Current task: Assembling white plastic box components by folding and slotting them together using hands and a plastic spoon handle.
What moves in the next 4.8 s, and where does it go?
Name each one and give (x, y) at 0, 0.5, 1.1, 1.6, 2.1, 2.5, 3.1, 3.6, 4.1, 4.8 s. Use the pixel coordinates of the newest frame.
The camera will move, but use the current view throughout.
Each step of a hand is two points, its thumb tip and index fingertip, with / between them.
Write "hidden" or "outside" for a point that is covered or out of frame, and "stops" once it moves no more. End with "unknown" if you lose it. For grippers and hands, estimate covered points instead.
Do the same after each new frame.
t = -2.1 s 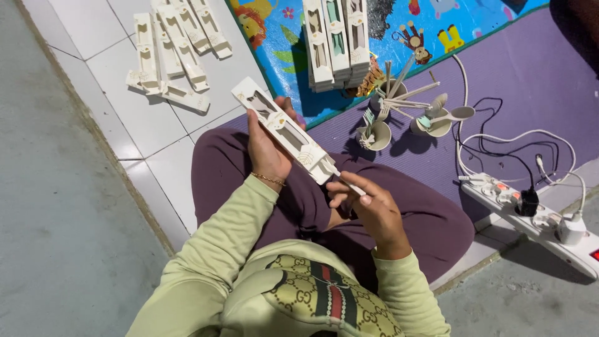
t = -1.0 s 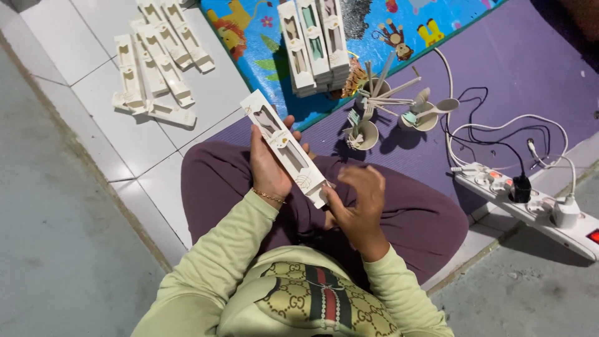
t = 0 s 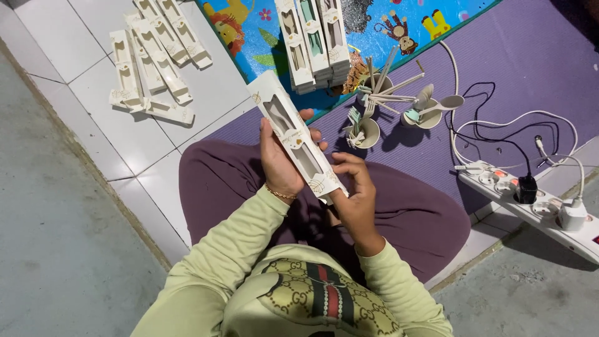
white windowed cutlery box: (297, 139) (296, 138) (282, 134) (279, 137) (295, 143) (321, 149) (312, 151) (262, 115) (258, 116) (270, 123)
pale plastic chopstick: (385, 70) (385, 70) (385, 70) (385, 62) (429, 55) (389, 121) (405, 131) (334, 168) (323, 177) (333, 169)
left hand: (257, 117)/(295, 105) (260, 119)/(290, 107) (253, 114)/(275, 101) (255, 120)/(277, 107) (275, 120)/(298, 107) (300, 123)/(327, 109) (284, 125)/(312, 108) (229, 106)/(252, 88) (220, 108)/(253, 86) (236, 112)/(270, 92)
right hand: (326, 184)/(333, 173) (322, 184)/(330, 169) (407, 96)/(409, 88) (392, 58)/(393, 51) (485, 58)/(488, 49) (438, 113)/(440, 103) (373, 137)/(361, 131) (358, 192)/(344, 197) (356, 192)/(342, 201) (355, 186)/(347, 173)

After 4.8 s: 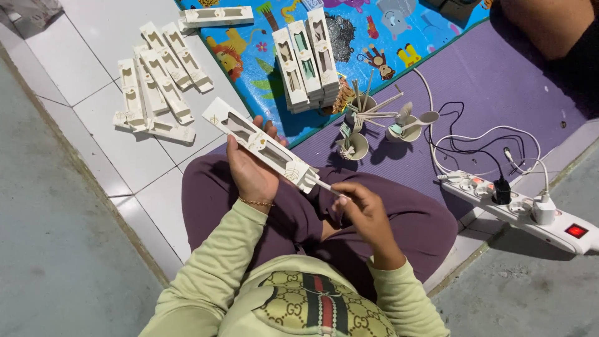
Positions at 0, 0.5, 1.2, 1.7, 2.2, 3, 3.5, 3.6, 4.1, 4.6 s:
white windowed cutlery box: (259, 144) (271, 143) (289, 149) (284, 149) (287, 150) (279, 146) (280, 149) (276, 147) (235, 150) (246, 152)
left hand: (227, 134)/(258, 117) (238, 133)/(258, 114) (259, 140)/(270, 127) (252, 143)/(270, 123) (258, 142)/(278, 126) (244, 139)/(268, 120) (245, 138)/(273, 121) (240, 138)/(268, 120) (198, 144)/(223, 131) (211, 141)/(232, 134)
right hand: (340, 201)/(333, 189) (341, 208)/(329, 191) (330, 195)/(333, 187) (329, 194)/(331, 189) (328, 196)/(328, 196) (321, 212)/(333, 193) (325, 212)/(337, 188) (346, 205)/(360, 182) (262, 127)/(250, 141) (259, 137)/(250, 134)

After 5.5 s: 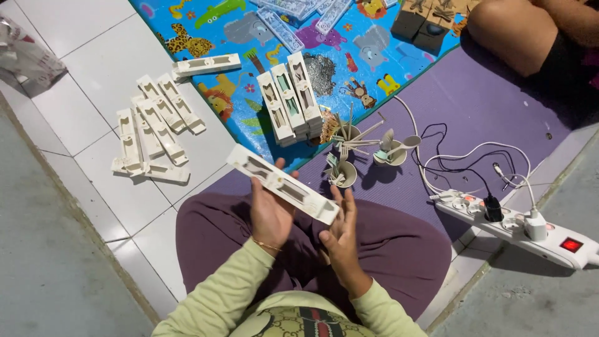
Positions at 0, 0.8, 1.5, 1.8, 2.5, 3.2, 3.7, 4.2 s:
white windowed cutlery box: (281, 183) (313, 249) (328, 218) (324, 218) (323, 226) (312, 220) (308, 219) (300, 223)
left hand: (251, 179)/(261, 161) (320, 236)/(334, 229) (319, 197)/(344, 208) (320, 199)/(339, 200) (330, 193)/(344, 191) (318, 183)/(333, 175) (312, 179)/(329, 174) (303, 180)/(318, 174)
right hand: (319, 233)/(348, 188) (333, 244)/(326, 221) (349, 210)/(354, 185) (333, 211)/(338, 197) (342, 207)/(347, 182) (333, 188)/(332, 179) (327, 190)/(323, 179) (312, 189)/(306, 179)

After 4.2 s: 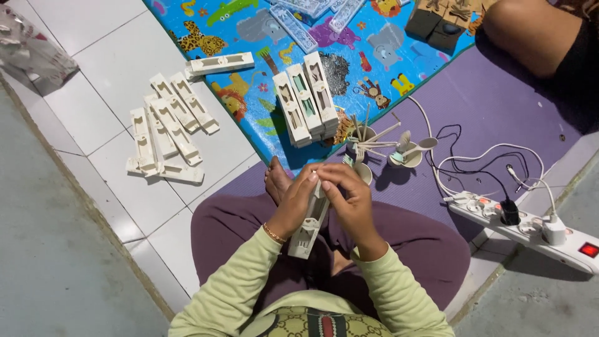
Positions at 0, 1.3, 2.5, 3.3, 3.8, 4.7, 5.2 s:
white windowed cutlery box: (310, 218) (377, 208) (369, 212) (325, 176) (317, 185) (299, 181) (305, 110)
left hand: (312, 175)/(327, 168) (357, 230)/(357, 217) (352, 218)/(356, 205) (318, 176)/(306, 155) (319, 180)/(307, 160) (295, 172)/(286, 159) (239, 180)/(224, 163)
right hand: (322, 183)/(316, 173) (405, 182)/(401, 168) (392, 185)/(397, 167) (336, 217)/(342, 191) (328, 223)/(331, 194) (313, 223)/(323, 190) (316, 149)/(328, 123)

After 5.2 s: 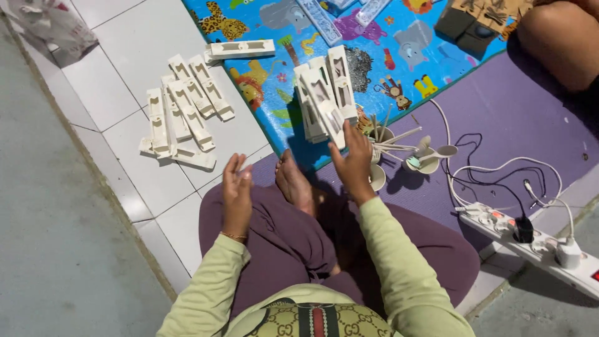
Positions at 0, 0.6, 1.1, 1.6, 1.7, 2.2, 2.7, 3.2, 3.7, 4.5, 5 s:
white windowed cutlery box: (324, 106) (318, 97) (325, 89) stops
white windowed cutlery box: (179, 154) (179, 154) (179, 154) (179, 154) (179, 154) (163, 158) (158, 177) (329, 166) (393, 221) (376, 215) (372, 195)
left hand: (250, 173)/(236, 154) (253, 186)/(246, 173) (246, 184)/(243, 172) (193, 157)/(164, 159) (197, 156)/(162, 159) (188, 173)/(158, 162) (160, 175)/(149, 173) (299, 189)/(294, 179) (348, 231)/(352, 215) (323, 216)/(321, 200) (307, 184)/(305, 168)
right hand: (329, 146)/(346, 121) (322, 132)/(335, 114) (327, 144)/(341, 123) (413, 218)/(424, 204) (410, 216)/(418, 201) (403, 212)/(407, 196) (402, 210)/(406, 196) (368, 206)/(375, 185) (383, 206)/(390, 187) (409, 196)/(409, 182) (379, 205)/(385, 185)

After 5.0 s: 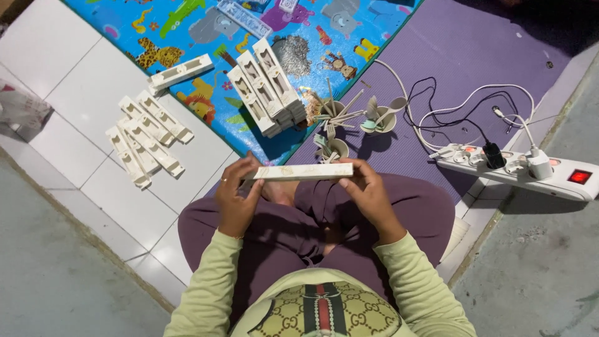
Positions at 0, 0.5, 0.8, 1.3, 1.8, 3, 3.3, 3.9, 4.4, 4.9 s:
white windowed cutlery box: (299, 171) (319, 189) (292, 220) (270, 197) (265, 182) (265, 177) (260, 184) (211, 183) (166, 178) (184, 181)
pale plastic spoon: (389, 110) (389, 110) (389, 110) (389, 110) (389, 110) (375, 133) (326, 167) (287, 165) (342, 170) (303, 197)
left hand: (263, 179)/(255, 165) (257, 173)/(276, 165) (280, 192)/(325, 215) (255, 178)/(282, 175) (255, 181)/(265, 173) (271, 177)/(279, 160) (271, 179)/(283, 159) (247, 170)/(246, 143) (210, 164)/(214, 144) (220, 166)/(230, 147)
right hand: (336, 180)/(338, 160) (372, 150)/(364, 142) (325, 163)/(317, 155) (293, 194)/(295, 161) (348, 147)/(344, 137) (377, 122)/(385, 105) (323, 164)/(327, 127) (308, 189)/(301, 162) (368, 185)/(366, 176) (342, 221)/(326, 202)

